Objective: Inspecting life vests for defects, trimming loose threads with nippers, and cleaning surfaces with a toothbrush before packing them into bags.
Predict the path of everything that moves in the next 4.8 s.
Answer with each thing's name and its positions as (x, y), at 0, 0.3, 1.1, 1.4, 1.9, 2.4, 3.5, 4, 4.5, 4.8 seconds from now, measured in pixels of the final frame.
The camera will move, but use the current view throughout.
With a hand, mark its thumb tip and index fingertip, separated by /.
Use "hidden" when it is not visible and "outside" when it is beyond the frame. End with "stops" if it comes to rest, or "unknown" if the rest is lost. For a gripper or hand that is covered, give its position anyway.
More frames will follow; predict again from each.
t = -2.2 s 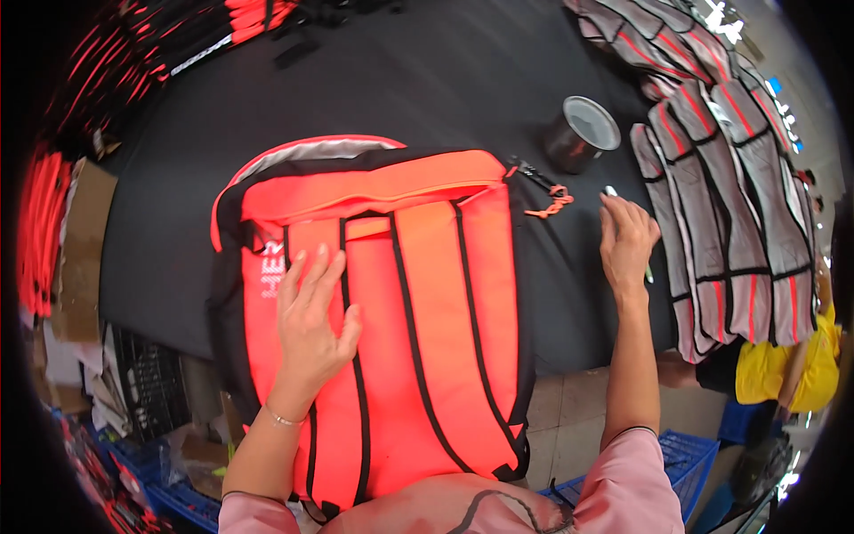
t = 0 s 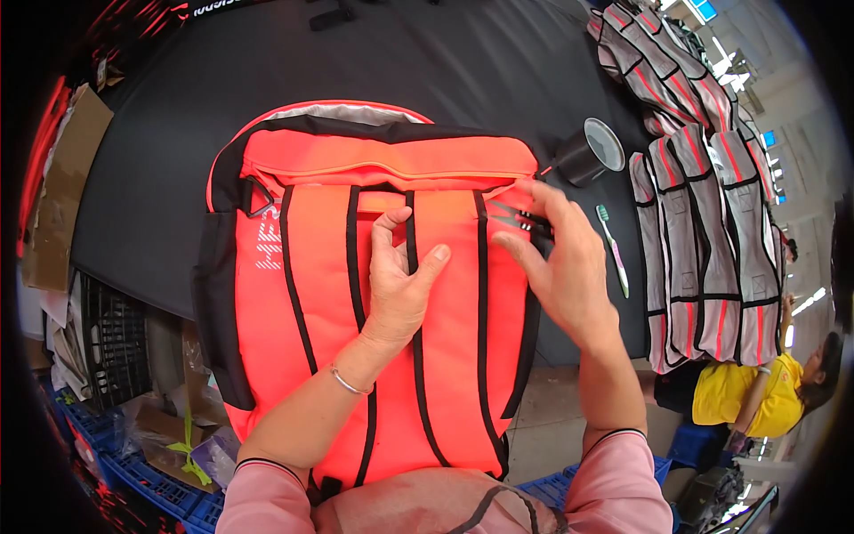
neon orange backpack: (374, 300) (374, 300) (370, 290) (367, 290) (364, 289) (362, 297) (362, 297) (192, 362) hidden hidden
thread nippers with orange cord: (523, 220) (537, 210) (493, 207) (488, 203) (485, 199) (487, 211) (600, 275) stops
left hand: (449, 248)/(414, 209) (434, 241)/(419, 176) (454, 203)/(451, 197) (455, 201)/(451, 199) (452, 199)/(450, 199) (365, 265)/(367, 249) (236, 241)/(177, 213) unknown
right hand: (505, 236)/(525, 200) (511, 206)/(513, 195) (494, 214)/(509, 208) (491, 210)/(506, 204) (487, 207)/(500, 198) (496, 212)/(508, 202) (495, 247)/(524, 220) (595, 162)/(573, 163) unknown

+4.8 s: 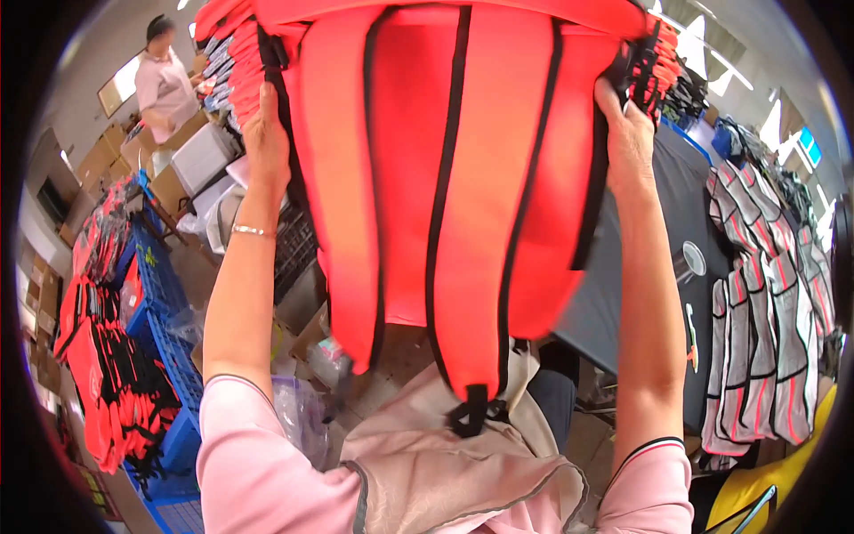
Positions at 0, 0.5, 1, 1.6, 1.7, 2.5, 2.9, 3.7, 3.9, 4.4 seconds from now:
neon orange backpack: (447, 160) (500, 307) (496, 312) (488, 313) (491, 316) (488, 319) (491, 316) (426, 144) (420, 156) (411, 161)
left hand: (225, 115)/(247, 119) (414, 208)/(400, 200) (493, 368)/(513, 330) (467, 450)/(513, 401) (455, 453)/(508, 410) (447, 429)/(495, 419) (450, 412)/(500, 400) (336, 161)/(354, 166) (358, 184)/(360, 189) (367, 209)/(365, 202)
right hand: (597, 77)/(588, 98) (602, 264)/(608, 262) (511, 277)/(520, 251) (438, 285)/(447, 247) (441, 284)/(452, 247) (443, 265)/(466, 235) (474, 276)/(479, 249) (596, 251)/(585, 257) (543, 228)/(538, 231) (473, 172)/(489, 169)

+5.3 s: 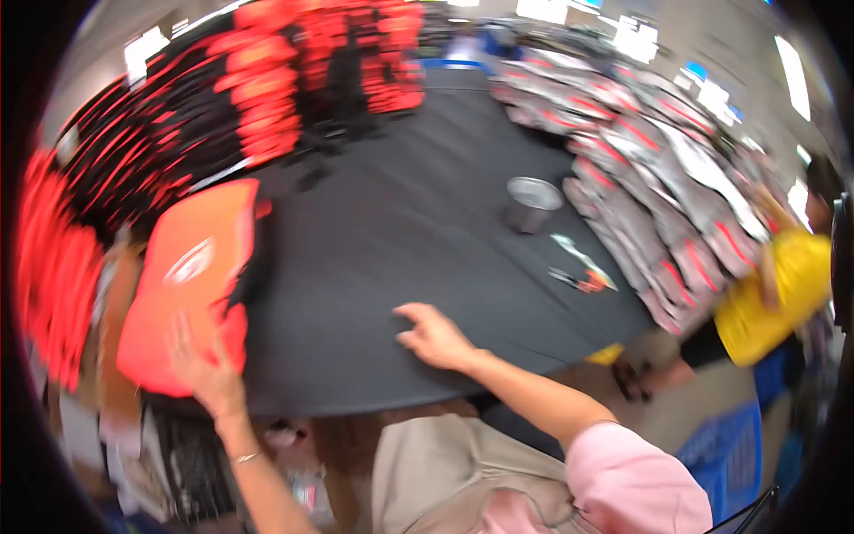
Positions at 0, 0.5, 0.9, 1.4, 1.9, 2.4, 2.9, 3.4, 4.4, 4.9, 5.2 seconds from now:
pale pink inside-out bag: (694, 180) (694, 180) (696, 178) (698, 82) (371, 195) (383, 299) (404, 282) (406, 268) (327, 251) (385, 316) (396, 317)
metal cup: (532, 204) (532, 204) (532, 204) (532, 204) (532, 204) (532, 204) (532, 204) (531, 203) (541, 191) (548, 193) (548, 193)
left hand: (205, 338)/(176, 319) (212, 339)/(195, 321) (293, 352)/(296, 334) (427, 297)/(427, 269) (236, 358)/(248, 304) (361, 395)/(295, 386) (435, 426)/(411, 380) (405, 397)/(423, 359) (272, 320)/(261, 300) (315, 371)/(312, 358) (298, 403)/(306, 393)
right hand: (404, 335)/(400, 308) (678, 221)/(683, 210) (713, 196)/(714, 200) (800, 109)/(806, 106) (579, 96)/(589, 62) (498, 250)/(489, 238) (595, 254)/(593, 249) (514, 220)/(556, 182) (519, 206)/(565, 171) (548, 219)/(570, 189) (567, 292)/(567, 274)

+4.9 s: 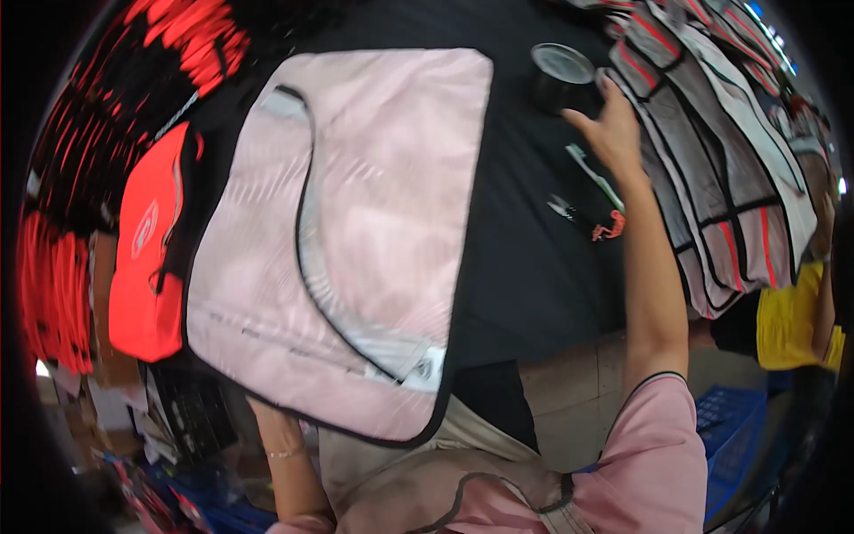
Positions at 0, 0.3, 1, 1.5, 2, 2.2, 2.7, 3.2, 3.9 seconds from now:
thread nippers with orange cord: (568, 212) (569, 211) (419, 281) (228, 367) (174, 426) (158, 406) (347, 474) (182, 252) hidden
pale pink inside-out bag: (340, 240) (350, 242) (336, 247) (253, 324) (191, 322) (179, 307) (301, 306) (332, 308) (355, 323)
left hand: (257, 318)/(260, 299) (247, 351)/(258, 336) (319, 369)/(315, 355) (344, 406)/(356, 367) (306, 382)/(319, 367) (287, 349)/(309, 361) (283, 346)/(270, 297) (284, 343)/(263, 320) (292, 398)/(297, 378)
right hand: (563, 115)/(600, 77) (579, 226)/(583, 201) (360, 398)/(343, 364) (281, 350)/(303, 327) (267, 380)/(231, 323) (233, 314)/(204, 274) (412, 387)/(428, 352) (299, 194)/(280, 175) (355, 441)/(328, 427)

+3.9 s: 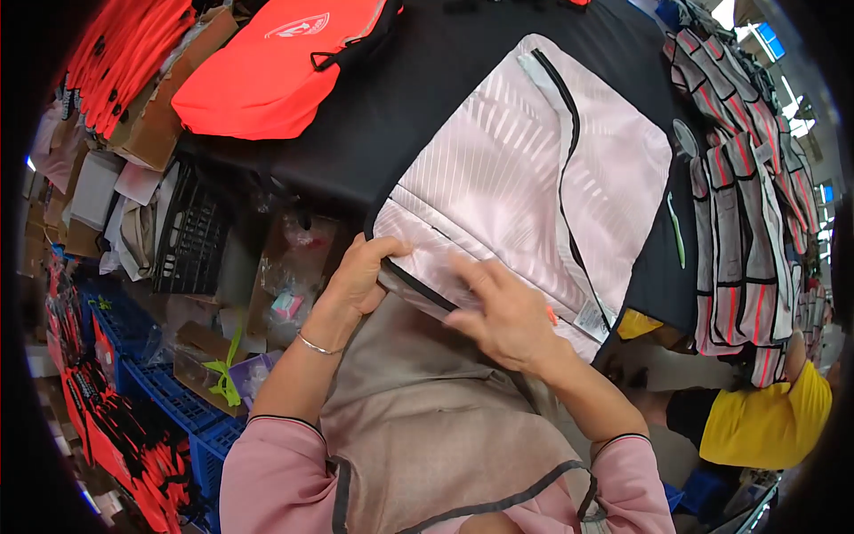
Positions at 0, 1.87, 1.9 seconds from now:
left hand: (406, 240)/(415, 227) (435, 253)/(435, 230) (434, 253)/(435, 231)
right hand: (465, 304)/(455, 274) (469, 255)/(488, 239) (462, 252)/(484, 231)

